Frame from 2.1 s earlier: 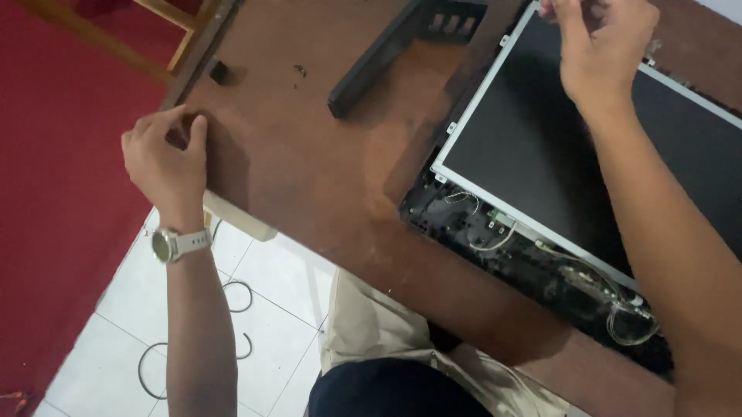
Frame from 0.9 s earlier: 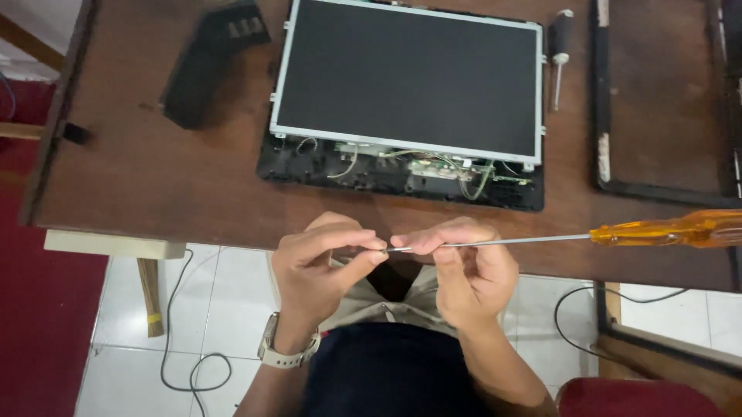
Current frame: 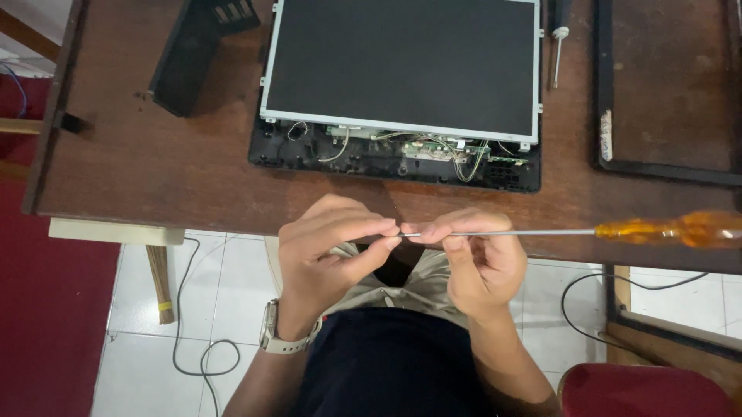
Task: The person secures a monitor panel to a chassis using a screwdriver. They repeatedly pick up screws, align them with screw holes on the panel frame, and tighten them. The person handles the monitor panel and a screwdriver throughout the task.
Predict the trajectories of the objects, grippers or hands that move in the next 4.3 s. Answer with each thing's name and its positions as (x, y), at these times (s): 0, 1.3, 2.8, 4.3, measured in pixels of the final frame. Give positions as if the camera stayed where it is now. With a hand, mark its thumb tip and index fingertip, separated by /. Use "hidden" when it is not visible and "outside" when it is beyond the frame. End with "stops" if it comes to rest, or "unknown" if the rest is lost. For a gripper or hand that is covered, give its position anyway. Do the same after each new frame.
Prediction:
orange-handled screwdriver: (597, 232) (592, 214) outside outside
left hand: (396, 233)/(396, 221) (394, 237)/(387, 215) (316, 189)/(314, 193) (314, 189)/(313, 194)
right hand: (449, 235)/(445, 229) (461, 231)/(461, 212) outside outside

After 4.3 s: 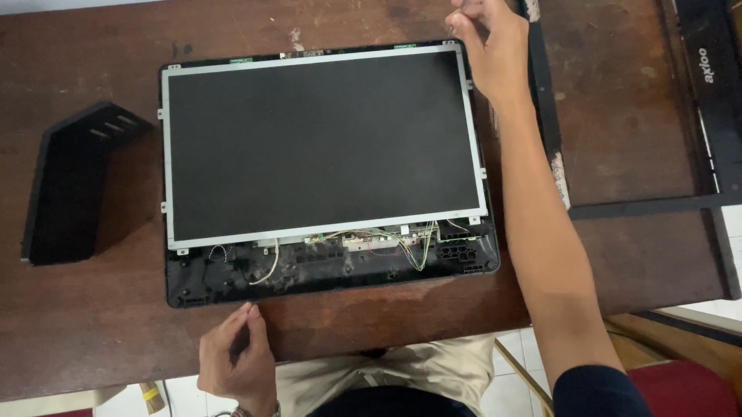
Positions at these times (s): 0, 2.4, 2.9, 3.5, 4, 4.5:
orange-handled screwdriver: (459, 12) hidden (488, 6) (481, 5) outside outside
left hand: (248, 303)/(246, 313) (248, 305)/(248, 316) (247, 306)/(246, 318) (246, 307)/(246, 319) (249, 306)/(246, 318) (251, 318)/(245, 327)
right hand: (458, 15)/(457, 9) outside (459, 19)/(457, 1) (465, 10)/(467, 11) (464, 8)/(469, 19) outside

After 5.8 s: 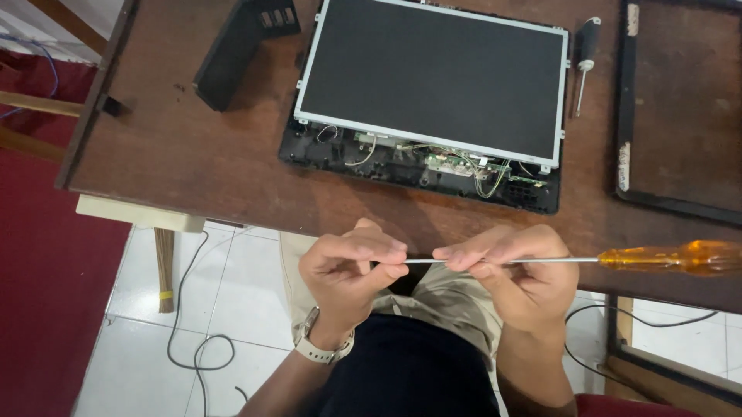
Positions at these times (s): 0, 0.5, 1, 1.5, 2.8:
orange-handled screwdriver: (601, 259) (603, 256) (602, 261) (601, 261) outside
left hand: (412, 264)/(372, 255) (409, 275)/(362, 244) (407, 266)/(370, 250) (405, 266)/(370, 252) outside
right hand: (474, 263)/(491, 259) (485, 265)/(511, 253) (482, 265)/(505, 254) (481, 267)/(503, 254) outside

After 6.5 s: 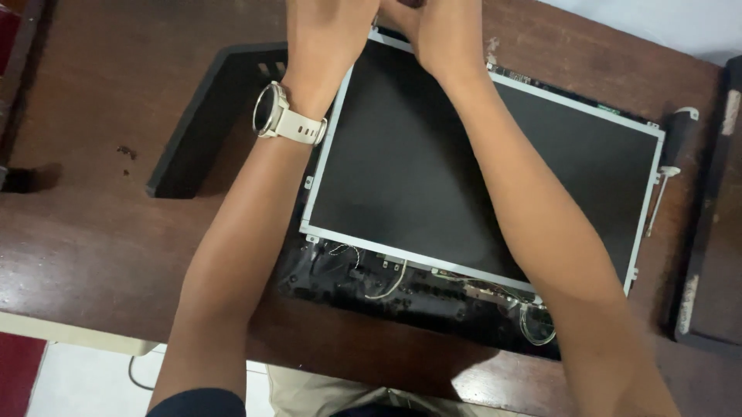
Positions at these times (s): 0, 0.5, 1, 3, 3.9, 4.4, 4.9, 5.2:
orange-handled screwdriver: hidden hidden hidden hidden (687, 369) (640, 331) (618, 309) (615, 321)

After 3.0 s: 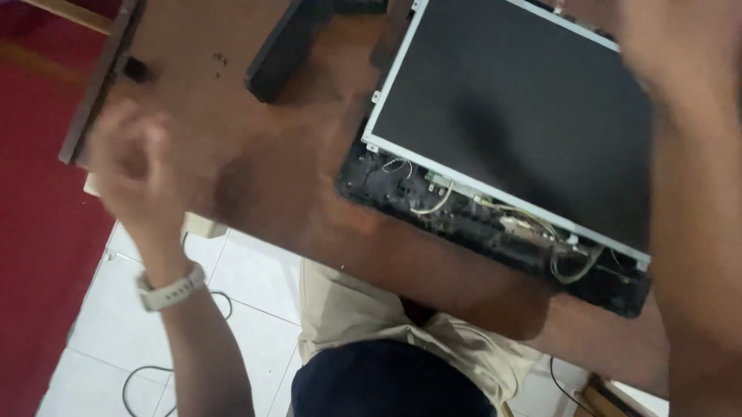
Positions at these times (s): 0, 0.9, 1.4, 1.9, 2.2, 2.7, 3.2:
orange-handled screwdriver: hidden (717, 311) (672, 283) (651, 267) (647, 280) stops
left hand: (150, 125)/(152, 117) (283, 177)/(283, 172) (276, 171)/(281, 174) (282, 177)/(287, 175) (279, 180)/(284, 178) (277, 176)/(281, 179) (274, 172)/(279, 174)

